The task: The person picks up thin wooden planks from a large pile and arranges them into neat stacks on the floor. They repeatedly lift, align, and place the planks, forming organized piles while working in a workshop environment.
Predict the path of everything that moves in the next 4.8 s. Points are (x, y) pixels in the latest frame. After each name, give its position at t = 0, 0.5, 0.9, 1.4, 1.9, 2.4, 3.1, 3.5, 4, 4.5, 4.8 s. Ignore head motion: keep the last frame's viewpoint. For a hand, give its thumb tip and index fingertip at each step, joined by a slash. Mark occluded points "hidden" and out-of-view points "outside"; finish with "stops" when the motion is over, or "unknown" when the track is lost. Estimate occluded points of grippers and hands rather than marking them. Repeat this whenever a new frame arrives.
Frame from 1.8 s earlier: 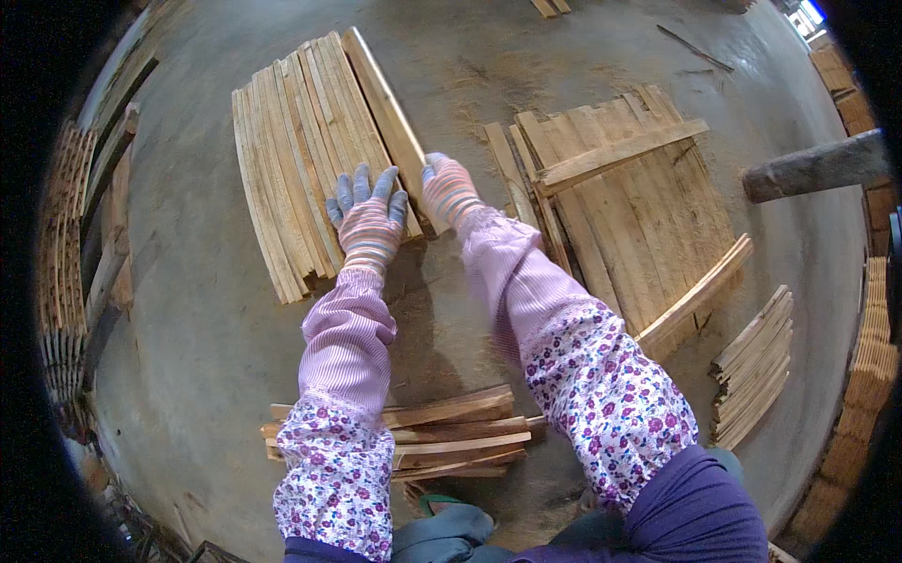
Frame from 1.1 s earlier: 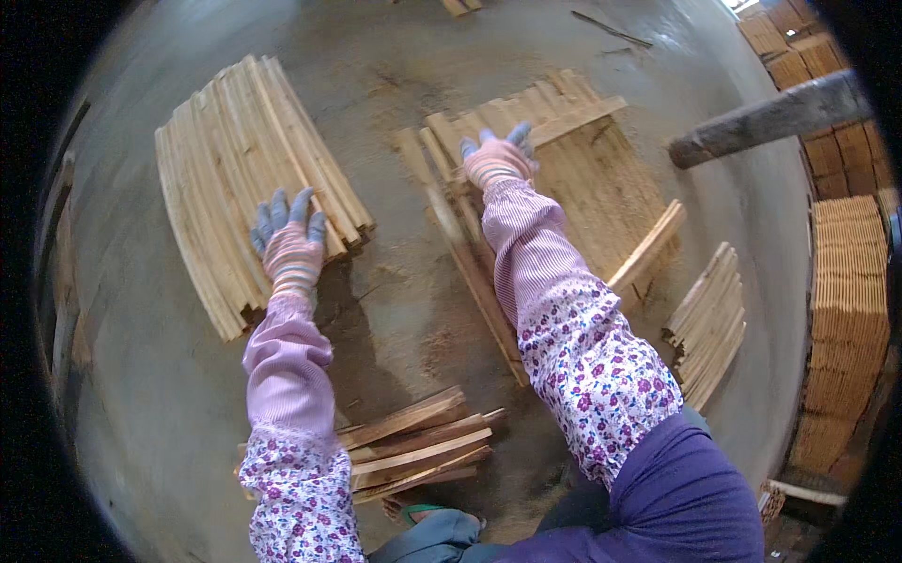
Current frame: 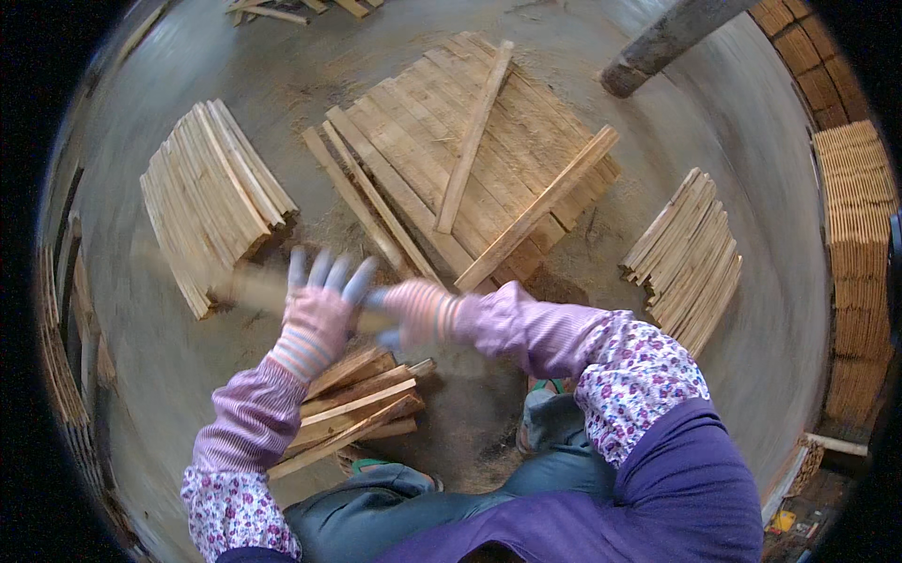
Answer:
pale wooden slat: (261, 290) (294, 411) (317, 379) stops
slightly curved wooden plank: (474, 135) (474, 135) (474, 135) (474, 135) (474, 135) (474, 135) (503, 146) (509, 166) (561, 181) (536, 171) (516, 170)
light brown wooden plank: (540, 207) (544, 213) (574, 223) (569, 209) (516, 218) (541, 214) (570, 186) (566, 184) (608, 172) (672, 207) (666, 213)
tan wooden plank: (545, 214) (545, 214) (545, 214) (535, 228) (561, 197) (574, 191) stops
left hand: (353, 307)/(369, 257) (326, 418)/(310, 377) (457, 303)/(455, 271) (482, 284)/(488, 265) (484, 273)/(518, 240) (504, 276)/(496, 268) (486, 218)/(485, 214) (478, 232)/(494, 242) (575, 309)/(559, 262) (509, 237)/(514, 218) (484, 234)/(491, 222)
right hand: (380, 343)/(354, 303) (543, 206)/(554, 190) (562, 223)/(585, 211) (564, 208)/(572, 192) (514, 201)/(514, 184) (519, 247)/(514, 243) (562, 201)/(542, 203) (558, 197)/(546, 198) (561, 222)/(587, 204) (651, 216)/(665, 210) (643, 218)/(658, 207)

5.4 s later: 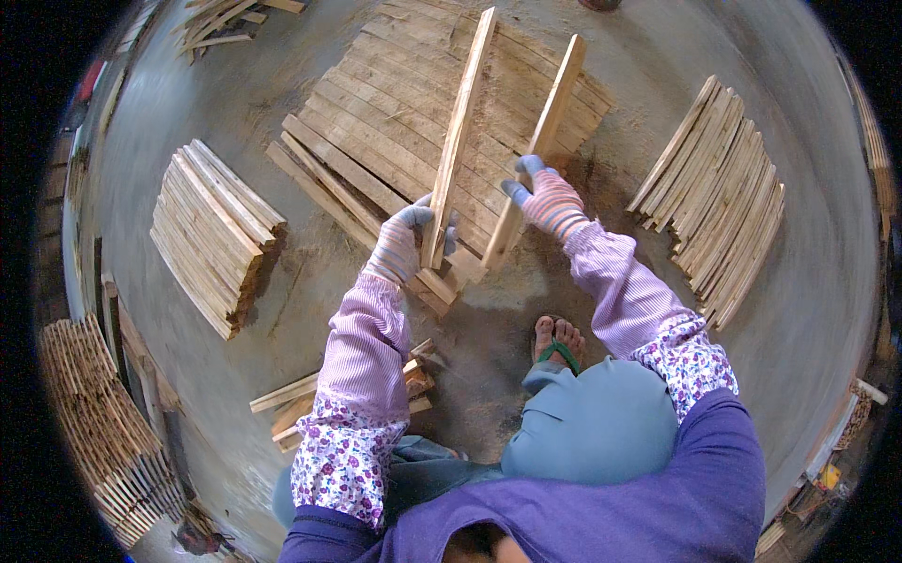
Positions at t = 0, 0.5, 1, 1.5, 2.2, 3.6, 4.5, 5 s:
pale wooden plank: (347, 228) (347, 228) (347, 228) (347, 228) (347, 228) (347, 228) (217, 205) (269, 205)
slightly curved wooden plank: (458, 137) (444, 137) (466, 138) (473, 134) (423, 126) (327, 214) (214, 200) (265, 205)
tan wooden plank: (536, 148) (507, 141) (510, 142) (490, 142) (647, 127) (665, 146) stops
thin wooden plank: (361, 220) (361, 220) (361, 220) (361, 220) (361, 220) (351, 211) (331, 198) (357, 191)
left hand: (429, 213)/(448, 193) (417, 201)/(443, 207) (455, 203)/(481, 213) (465, 210)/(494, 217) (454, 221)/(442, 204) (388, 253)/(367, 253) (270, 228)/(256, 221) (273, 247)/(305, 226)
right hand: (507, 185)/(522, 166) (510, 181)/(522, 143) (511, 174)/(501, 153) (498, 180)/(489, 157) (624, 146)/(632, 130) (416, 269)/(401, 242) (453, 232)/(434, 216) (429, 234)/(409, 190)

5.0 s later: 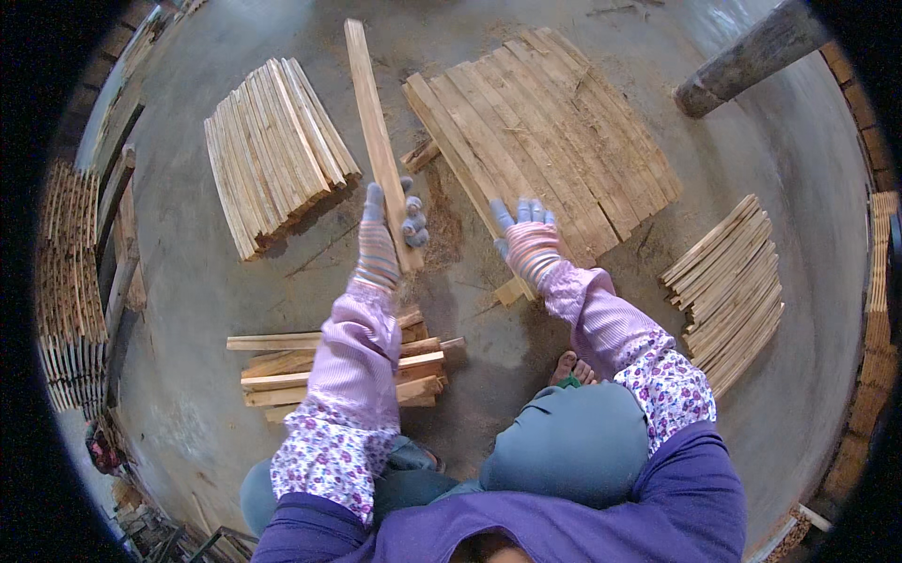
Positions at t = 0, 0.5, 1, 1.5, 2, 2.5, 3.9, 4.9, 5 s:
pale wooden plank: (383, 146) (406, 196) (449, 175) (453, 186) (420, 208) (431, 206) (439, 218) stops
slightly curved wooden plank: (372, 146) (400, 195) (443, 174) (447, 186) (416, 208) (426, 207) (432, 220) stops
thin wooden plank: (467, 176) (673, 188) (706, 236) (721, 256) (717, 249) stops
thin wooden plank: hidden hidden (474, 195) (474, 195) (456, 177) (449, 190) (446, 213) stops
thin wooden plank: hidden hidden hidden hidden hidden (473, 174) (493, 185) (465, 211) (459, 214)
left hand: (374, 185)/(406, 183) (437, 230)/(440, 243) (505, 233)/(461, 225) (486, 235)/(458, 224) (454, 248)/(443, 248) (466, 255)/(460, 254) (493, 263)/(450, 250) (506, 254)/(450, 246) (499, 258)/(444, 248)
right hand: (498, 243)/(497, 198) (645, 223)/(659, 205) (693, 234)/(704, 231) (710, 252)/(722, 248) (509, 280)/(513, 241) (500, 290)/(490, 268) (532, 236)/(531, 223) (544, 286)/(543, 249) (545, 279)/(544, 251)

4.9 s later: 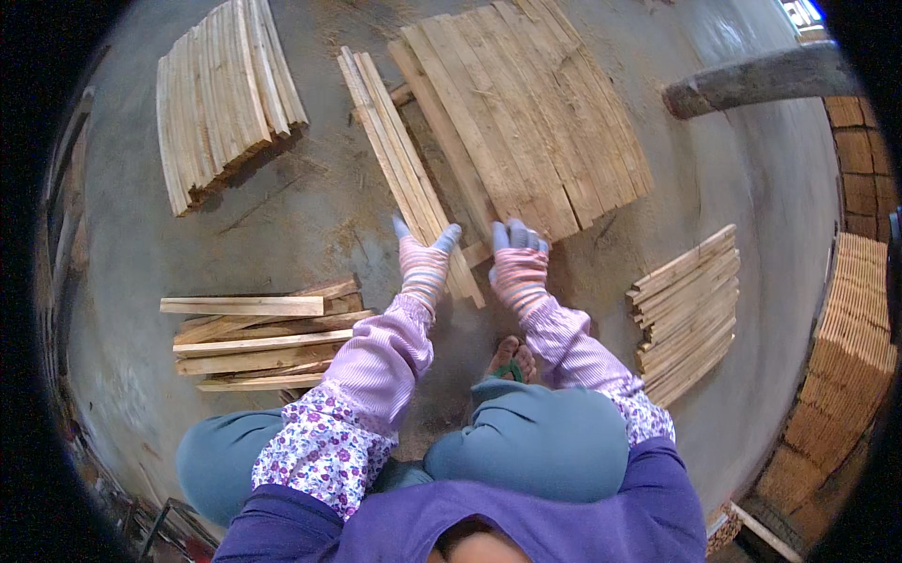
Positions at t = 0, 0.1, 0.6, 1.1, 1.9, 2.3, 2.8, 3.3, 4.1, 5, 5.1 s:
thin wooden plank: (445, 145) (445, 141) (428, 169) stops
plank with dark bark edge: hidden (462, 134) (455, 126) (473, 140) (461, 160) (452, 165) (380, 140) (241, 271) (245, 308) stops
pale wooden plank: hidden hidden hidden hidden hidden hidden (453, 121) (467, 137) (460, 152) stops
left hand: (459, 227)/(398, 210) (451, 231)/(392, 212) (477, 230)/(397, 205) (466, 230)/(392, 210) (471, 236)/(396, 200) (446, 215)/(386, 190) (388, 145)/(394, 130) (204, 273)/(209, 270) (396, 221)/(373, 187) (452, 177)/(429, 155) (451, 173)/(429, 152)
right hand: (496, 265)/(500, 225) (499, 258)/(502, 228) (498, 246)/(499, 215) (519, 227)/(517, 207) (513, 293)/(487, 276) (506, 301)/(480, 287) (495, 242)/(503, 208) (496, 209)/(498, 192) (515, 184)/(494, 197) (511, 263)/(504, 237) (512, 268)/(503, 242)

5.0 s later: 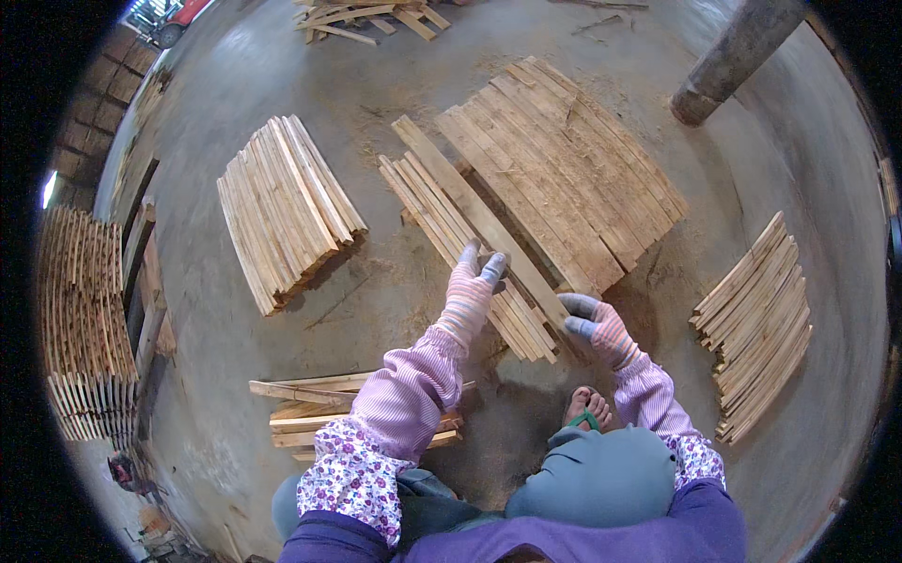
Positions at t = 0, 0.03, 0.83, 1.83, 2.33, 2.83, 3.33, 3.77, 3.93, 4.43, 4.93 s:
pale wooden plank: (489, 232) (488, 234) (330, 361) (328, 373) (328, 373) hidden hidden hidden hidden hidden hidden
pale wooden plank: (510, 201) (510, 201) (519, 203) (485, 244) stops
plank with dark brown end: hidden hidden (534, 196) (507, 202) (514, 215) (473, 253) (331, 374) (337, 382) (337, 382) hidden hidden
brown wooden plank: hidden hidden hidden hidden (529, 200) (529, 200) (521, 193) (525, 206) (535, 205) (571, 189) (757, 252)
left hand: (497, 256)/(476, 239) (495, 252)/(475, 236) (331, 361)/(336, 347) (440, 304)/(421, 283) (476, 286)/(450, 268) (502, 290)/(518, 245) (346, 401)/(341, 369) (347, 409)/(342, 370) (380, 372)/(382, 339) (512, 308)/(512, 277) (514, 310)/(521, 283)
right hand: (564, 320)/(555, 298) (565, 324)/(556, 302) (556, 271)/(557, 251) (555, 265)/(555, 252) (556, 263)/(549, 253) (540, 312)/(522, 301) (573, 260)/(580, 234) (570, 262)/(562, 250) (575, 260)/(569, 247) (595, 297)/(594, 271) (714, 269)/(725, 261)

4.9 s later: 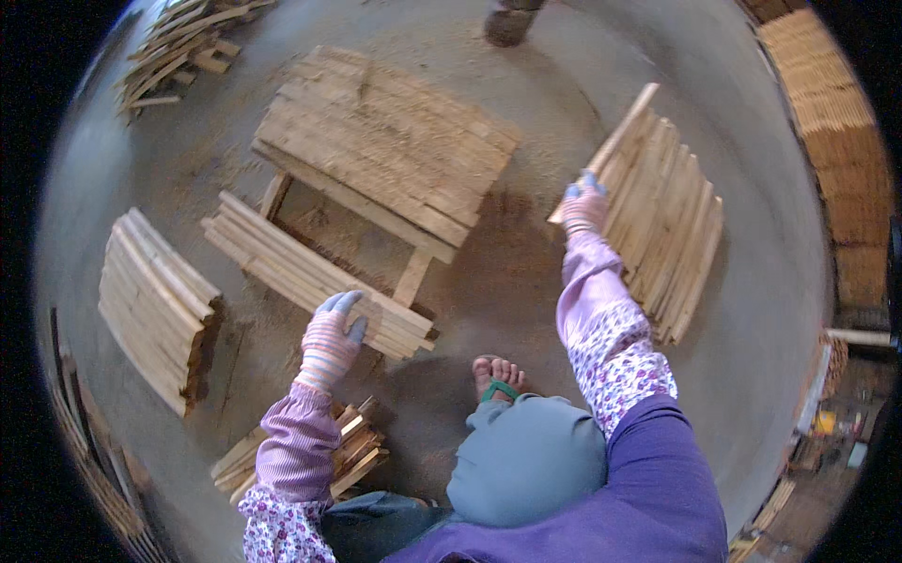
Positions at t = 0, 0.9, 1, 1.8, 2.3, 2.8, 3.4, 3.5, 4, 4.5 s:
brown wooden plank: (605, 155) (568, 174) (568, 174) hidden hidden hidden hidden hidden hidden hidden
thin wooden plank: (352, 201) (319, 209) (322, 212) (604, 163) (589, 164) (589, 164) (589, 164) (589, 164) (589, 164) hidden
thin wooden plank: hidden (354, 188) (354, 188) (354, 188) (348, 183) (345, 213) (318, 259) (320, 257) (320, 265) (320, 265)
light wooden plank: hidden hidden hidden hidden hidden hidden (324, 247) (328, 244) (540, 149) (581, 151)
tan wooden plank: hidden hidden hidden hidden hidden hidden (353, 193) (353, 193) (353, 193) (355, 175)
left hand: (360, 324)/(355, 294) (339, 310)/(322, 285) (330, 302)/(308, 279) (322, 302)/(299, 273) (316, 301)/(282, 276) (313, 308)/(277, 287) (310, 308)/(272, 287) (316, 296)/(278, 274) (372, 209)/(341, 188) (390, 171)/(351, 167)
right hand: (568, 187)/(579, 173) (381, 250)/(375, 223) (382, 261)/(375, 231) (566, 180)/(578, 166) (436, 231)/(430, 214) (400, 243)/(398, 233) (340, 270)/(340, 238) (344, 269)/(343, 244) (526, 170)/(538, 146) (480, 190)/(488, 158)

